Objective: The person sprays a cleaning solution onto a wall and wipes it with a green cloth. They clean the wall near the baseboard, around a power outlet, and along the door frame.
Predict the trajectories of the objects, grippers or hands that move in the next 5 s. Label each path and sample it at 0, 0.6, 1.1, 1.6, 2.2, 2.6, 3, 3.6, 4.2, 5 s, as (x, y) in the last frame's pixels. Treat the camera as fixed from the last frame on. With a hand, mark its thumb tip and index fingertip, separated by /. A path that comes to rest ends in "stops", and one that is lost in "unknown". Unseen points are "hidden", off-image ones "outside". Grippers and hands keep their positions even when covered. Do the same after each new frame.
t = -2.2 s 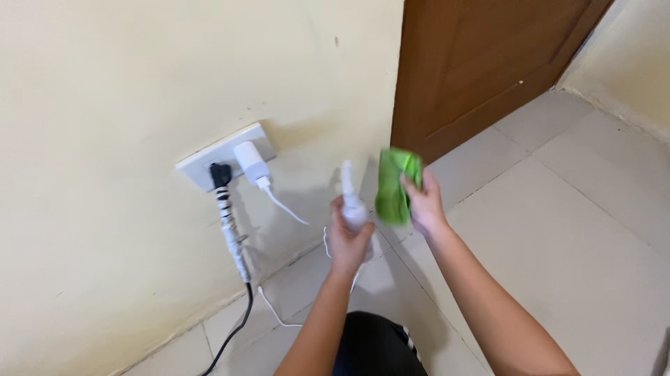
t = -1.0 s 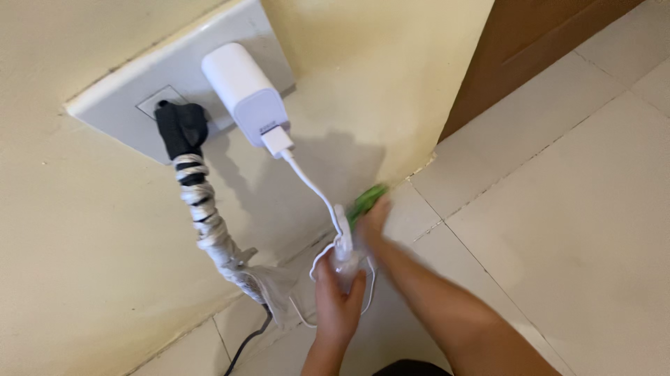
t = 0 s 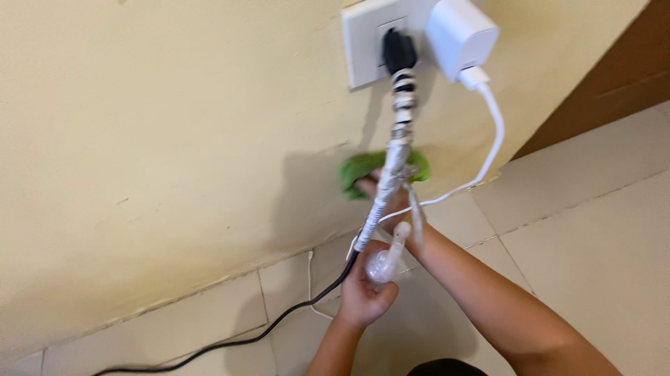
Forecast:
translucent spray bottle: (381, 264) (369, 263) (404, 257) (627, 239) hidden hidden hidden hidden hidden hidden
green microfiber cloth: (377, 169) (406, 213) (489, 197) outside hidden hidden hidden hidden hidden hidden
left hand: (387, 283)/(384, 249) (376, 280)/(374, 246) (408, 276)/(411, 244) (651, 271)/(631, 206) unknown
right hand: (373, 201)/(368, 189) (395, 240)/(384, 233) (494, 199)/(492, 185) outside unknown

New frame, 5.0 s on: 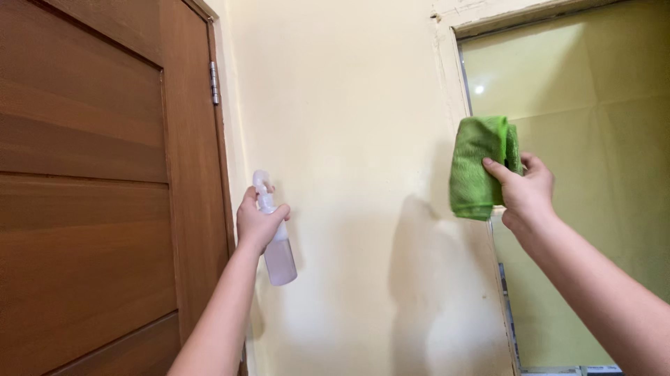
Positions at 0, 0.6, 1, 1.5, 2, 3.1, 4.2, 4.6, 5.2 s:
translucent spray bottle: (274, 232) (344, 181) (306, 192) (297, 222) (262, 230) (260, 263) (272, 276) (266, 291) (275, 286)
green microfiber cloth: (484, 167) (475, 153) (460, 131) (427, 141) (370, 135) (381, 129) (377, 130) (307, 177) (356, 249)
left hand: (287, 209)/(274, 197) (360, 162)/(346, 149) (320, 170)/(310, 158) (308, 197)/(299, 182) (268, 202)/(259, 185) (271, 237)/(260, 214) (288, 252)/(278, 236) (280, 266)/(270, 250) (289, 264)/(282, 240)
right hand: (491, 158)/(503, 151) (469, 149)/(496, 139) (447, 154)/(466, 142) (401, 172)/(424, 128) (347, 128)/(349, 103) (354, 127)/(355, 122) (354, 132)/(354, 125) (285, 186)/(284, 176) (344, 276)/(327, 266)

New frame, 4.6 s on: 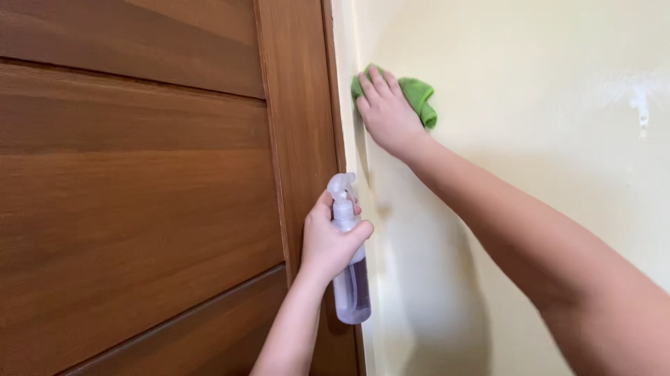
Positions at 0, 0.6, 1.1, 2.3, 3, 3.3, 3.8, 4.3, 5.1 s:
translucent spray bottle: (349, 254) (360, 250) (366, 244) (417, 265) (397, 288) (395, 325) outside outside outside
green microfiber cloth: (400, 98) (471, 200) (431, 209) (486, 284) (542, 163) (514, 327) outside outside outside
left hand: (365, 224)/(353, 202) (377, 224)/(367, 191) (383, 219)/(371, 180) (435, 236)/(429, 192) (415, 265)/(410, 223) (412, 308)/(406, 269) (436, 372)/(422, 339) outside (408, 366)/(398, 332)
right hand: (371, 114)/(369, 99) (451, 234)/(427, 219) (409, 231)/(398, 220) (474, 333)/(457, 318) (502, 188)/(491, 180) (487, 354)/(461, 338) outside/(545, 357) outside/(551, 350) outside

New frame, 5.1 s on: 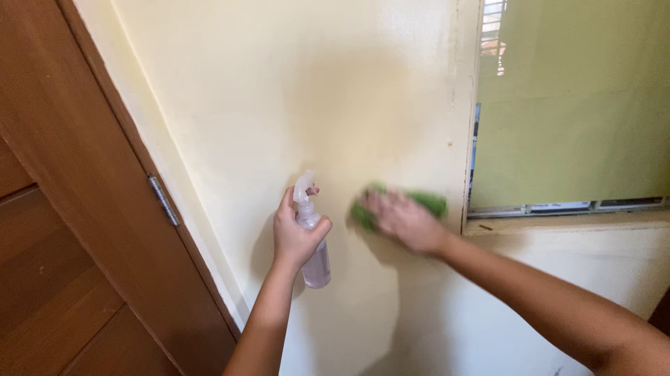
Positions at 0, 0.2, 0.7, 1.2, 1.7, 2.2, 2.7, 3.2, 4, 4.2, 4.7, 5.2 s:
translucent spray bottle: (311, 236) (311, 234) (309, 235) (307, 233) (286, 237) (257, 263) (253, 268) (248, 277) (249, 304) (253, 311) (286, 329) (363, 339)
green microfiber cloth: (401, 207) (409, 226) (421, 147) (423, 135) (407, 70) (357, 251) (345, 101) (337, 230) (323, 274) (345, 293) (434, 163) (452, 305)
left hand: (323, 217)/(311, 190) (324, 216)/(313, 187) (321, 217)/(308, 185) (318, 218)/(305, 188) (297, 218)/(282, 188) (268, 245)/(252, 211) (261, 251)/(241, 217) (260, 257)/(244, 226) (260, 289)/(242, 254) (265, 293)/(251, 263) (298, 314)/(287, 281) (378, 330)/(374, 288)
right hand: (385, 229)/(367, 216) (401, 256)/(385, 250) (401, 171)/(391, 159) (402, 157)/(397, 146) (381, 89)/(377, 67) (347, 277)/(324, 270) (313, 112)/(305, 91) (319, 254)/(303, 243) (315, 299)/(299, 284) (340, 320)/(325, 311) (403, 174)/(402, 167) (440, 337)/(421, 325)

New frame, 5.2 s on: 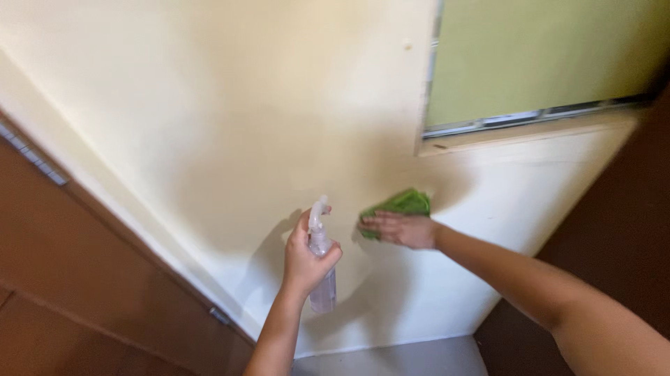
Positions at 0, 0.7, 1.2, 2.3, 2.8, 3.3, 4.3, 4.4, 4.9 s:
translucent spray bottle: (321, 257) (466, 211) (531, 202) (403, 214) (387, 232) (369, 234) (430, 253) stops
green microfiber cloth: (396, 211) (590, 272) (618, 246) (587, 146) (463, 170) (434, 154) (490, 203) (482, 212) (473, 220)
left hand: (334, 245)/(323, 208) (492, 210)/(481, 184) (564, 201)/(549, 172) (423, 199)/(415, 169) (406, 216)/(398, 183) (386, 217)/(377, 184) (446, 233)/(454, 219) (443, 229)/(455, 214) (455, 238)/(468, 220)
right hand: (389, 241)/(371, 235) (634, 261)/(621, 241) (664, 231)/(644, 211) (559, 140)/(576, 135) (426, 167)/(430, 161) (398, 151)/(406, 150) (498, 193)/(503, 182) (489, 201)/(495, 189) (466, 238)/(475, 213)

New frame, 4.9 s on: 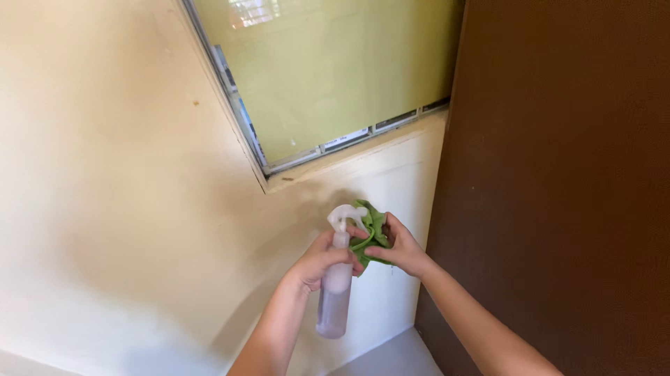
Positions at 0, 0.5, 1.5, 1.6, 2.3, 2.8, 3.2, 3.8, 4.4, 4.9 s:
translucent spray bottle: (337, 275) (305, 269) (283, 295) (285, 296) (268, 315) (315, 286) (366, 256) (348, 248) (354, 110) (242, 110)
green microfiber cloth: (370, 233) (436, 157) (388, 190) (413, 180) (289, 254) (385, 256) (427, 264) (455, 221) (584, 26) outside
left hand: (351, 256)/(362, 235) (318, 252)/(320, 228) (298, 281)/(296, 259) (299, 283)/(298, 260) (278, 300)/(278, 277) (332, 278)/(305, 244) (376, 258)/(368, 240) (362, 244)/(348, 226) (384, 77)/(360, 45) (263, 58)/(240, 34)
right hand: (366, 251)/(371, 225) (434, 169)/(462, 150) (392, 202)/(394, 194) (418, 190)/(419, 183) (302, 271)/(294, 259) (395, 246)/(379, 241) (446, 248)/(426, 244) (462, 218)/(471, 200) (595, 26)/(630, 6) (600, 9)/outside

